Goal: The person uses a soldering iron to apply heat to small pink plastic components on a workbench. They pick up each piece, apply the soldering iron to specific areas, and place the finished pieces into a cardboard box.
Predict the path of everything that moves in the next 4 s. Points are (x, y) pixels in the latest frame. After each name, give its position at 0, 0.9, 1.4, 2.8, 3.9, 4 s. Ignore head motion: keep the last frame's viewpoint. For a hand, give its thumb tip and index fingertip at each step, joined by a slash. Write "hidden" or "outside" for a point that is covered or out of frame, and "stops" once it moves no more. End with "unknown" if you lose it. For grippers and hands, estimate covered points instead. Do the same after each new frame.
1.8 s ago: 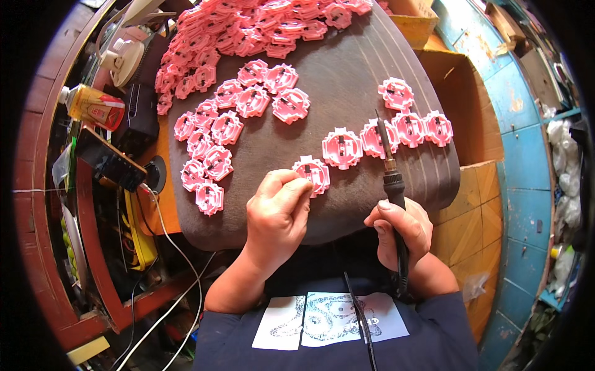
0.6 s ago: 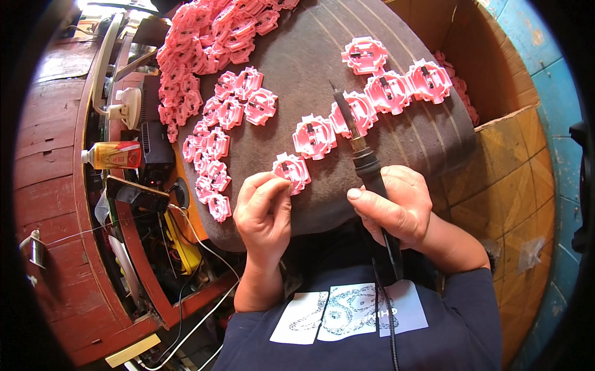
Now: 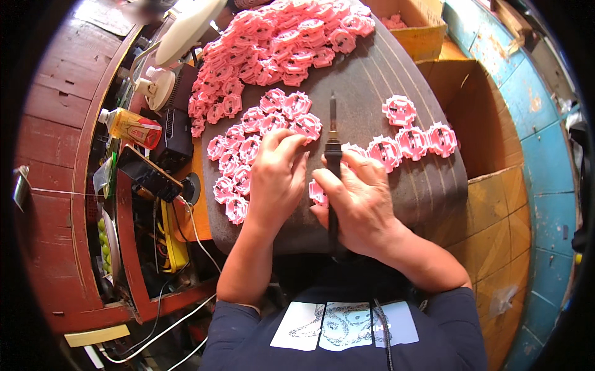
black soldering iron: (333, 160) (412, 150) (350, 174) (354, 187) (363, 238) (363, 238)
pink plastic component: (306, 128) (321, 180) (327, 189) stops
left hand: (303, 154)/(303, 138) (318, 202)/(315, 194) (325, 210)/(329, 196) (328, 205)/(328, 195) stops
right hand: (317, 207)/(315, 168) (383, 175)/(392, 140) (345, 211)/(326, 189) (338, 216)/(333, 204) (360, 268)/(362, 243) (360, 267)/(362, 242)

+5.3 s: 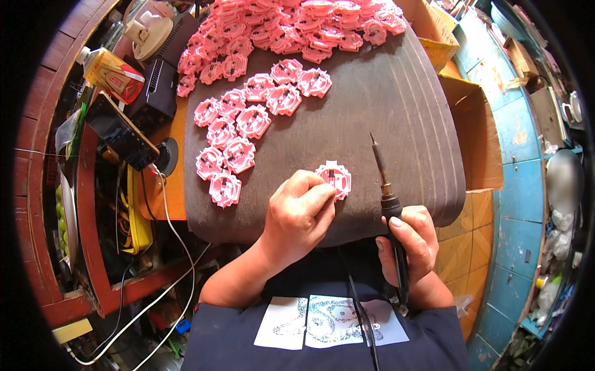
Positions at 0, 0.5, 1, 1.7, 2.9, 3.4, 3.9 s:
black soldering iron: (392, 212) (393, 191) (369, 151) (364, 151) (415, 165) (371, 168) (391, 160)
pink plastic component: (333, 180) (333, 180) (333, 180) (333, 180) (409, 133) stops
pink plastic component: (314, 83) (314, 83) (314, 83) (314, 83) (340, 169) (345, 177) (345, 177)
left hand: (330, 198)/(333, 191) (330, 200)/(333, 192) (331, 199)/(334, 191) (332, 196)/(333, 190) (339, 188)/(346, 155) (328, 201)/(350, 163) (345, 198)/(353, 178)
right hand: (374, 235)/(389, 220) (369, 219)/(373, 206) (340, 203)/(348, 163) (341, 202)/(344, 162) (370, 200)/(389, 175) (342, 202)/(339, 183) (355, 192)/(364, 172)

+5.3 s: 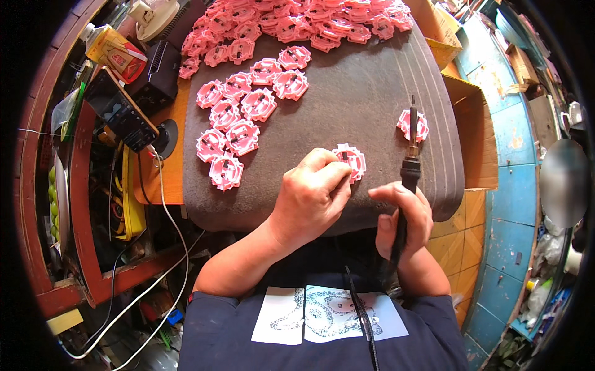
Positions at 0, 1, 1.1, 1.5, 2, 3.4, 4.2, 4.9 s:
black soldering iron: (409, 176) (382, 223) (382, 223) (383, 224) (402, 200) (403, 153) (387, 128) (391, 166)
pink plastic component: (348, 162) (350, 161) (349, 161) (349, 161) (348, 163) (348, 163) (360, 150) (391, 128)
pink plastic component: (290, 84) (290, 84) (290, 84) (290, 84) (290, 84) (290, 84) (290, 83) (346, 166)
left hand: (347, 180)/(350, 171) (344, 182)/(351, 172) (344, 181)/(351, 172) (344, 182)/(350, 173) (343, 182)/(349, 173) (344, 184)/(351, 172) (305, 120)/(305, 96) (330, 199)/(347, 162)
right hand: (373, 217)/(392, 185) (375, 243)/(382, 231) (375, 243)/(382, 232) (376, 243)/(384, 231) (382, 222)/(399, 207) (357, 196)/(376, 160) (368, 168)/(371, 133) (345, 198)/(360, 178)

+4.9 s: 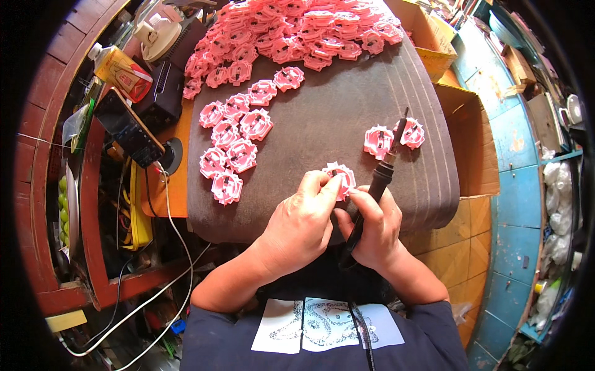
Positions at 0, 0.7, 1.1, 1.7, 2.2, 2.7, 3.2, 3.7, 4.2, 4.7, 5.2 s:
black soldering iron: (381, 178) (378, 167) (401, 181) (378, 177) (392, 184) (381, 230) (375, 233) (376, 233) (375, 234) (383, 230) (388, 216)
left hand: (325, 212)/(340, 176) (340, 203)/(352, 186) (341, 195)/(346, 185) (340, 195)/(344, 185) (338, 195)/(338, 189) stops
right hand: (339, 210)/(350, 190) (349, 205)/(353, 179) (352, 209)/(362, 194) (346, 208)/(349, 192) (358, 221)/(368, 201) (374, 253)/(382, 236) (373, 254)/(376, 241) (375, 254)/(378, 241) (374, 253)/(378, 240) (381, 254)/(388, 237) (379, 240)/(391, 223)

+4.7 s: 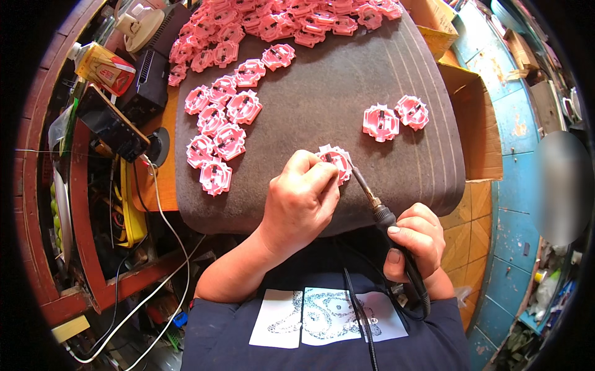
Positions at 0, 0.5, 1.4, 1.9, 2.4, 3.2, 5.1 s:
black soldering iron: (385, 220) (390, 205) (355, 133) (354, 132) (395, 111) (369, 160) (400, 194)
pink plastic component: (333, 163) (334, 164) (334, 162) (333, 163) (365, 132) stops
pink plastic component: (244, 107) (244, 107) (244, 107) (244, 107) (244, 106) (331, 166) (333, 166)
left hand: (332, 180)/(335, 173) (334, 182)/(335, 174) (336, 180)/(337, 174) (334, 180)/(336, 170) (257, 125)/(248, 105) (321, 196)/(336, 163) (324, 179)/(332, 172)
right hand: (383, 246)/(390, 229) (380, 231)/(393, 214) (342, 186)/(335, 151) (340, 184)/(336, 150) (373, 152)/(375, 116) (339, 200)/(338, 178) (379, 253)/(404, 205)

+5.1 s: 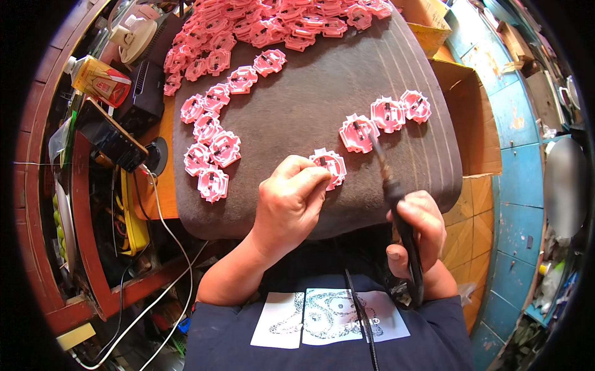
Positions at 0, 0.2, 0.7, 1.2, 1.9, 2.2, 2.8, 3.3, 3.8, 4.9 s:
black soldering iron: (394, 195) (384, 221) (375, 223) (374, 222) (384, 218) (391, 207) (399, 187) (390, 153) (351, 136) (398, 103)
pink plastic component: (327, 169) (328, 168) (329, 168) (327, 168) (328, 169) (328, 169) (328, 168) (328, 169) (329, 168) (352, 131)
left hand: (320, 182)/(327, 175) (326, 184)/(329, 177) (321, 183)/(330, 175) (320, 182)/(330, 175) (321, 182)/(329, 175) (321, 184)/(328, 175) (322, 184)/(329, 174) (323, 183)/(329, 174) (325, 184)/(332, 173) (231, 210)/(214, 185)
right hand: (376, 254)/(399, 205) (379, 246)/(389, 229) (375, 243)/(378, 230) (375, 243)/(377, 232) (383, 242)/(389, 228) (384, 241)/(397, 218) (378, 222)/(396, 198) (345, 204)/(365, 173) (332, 190)/(330, 153) (369, 143)/(374, 108)

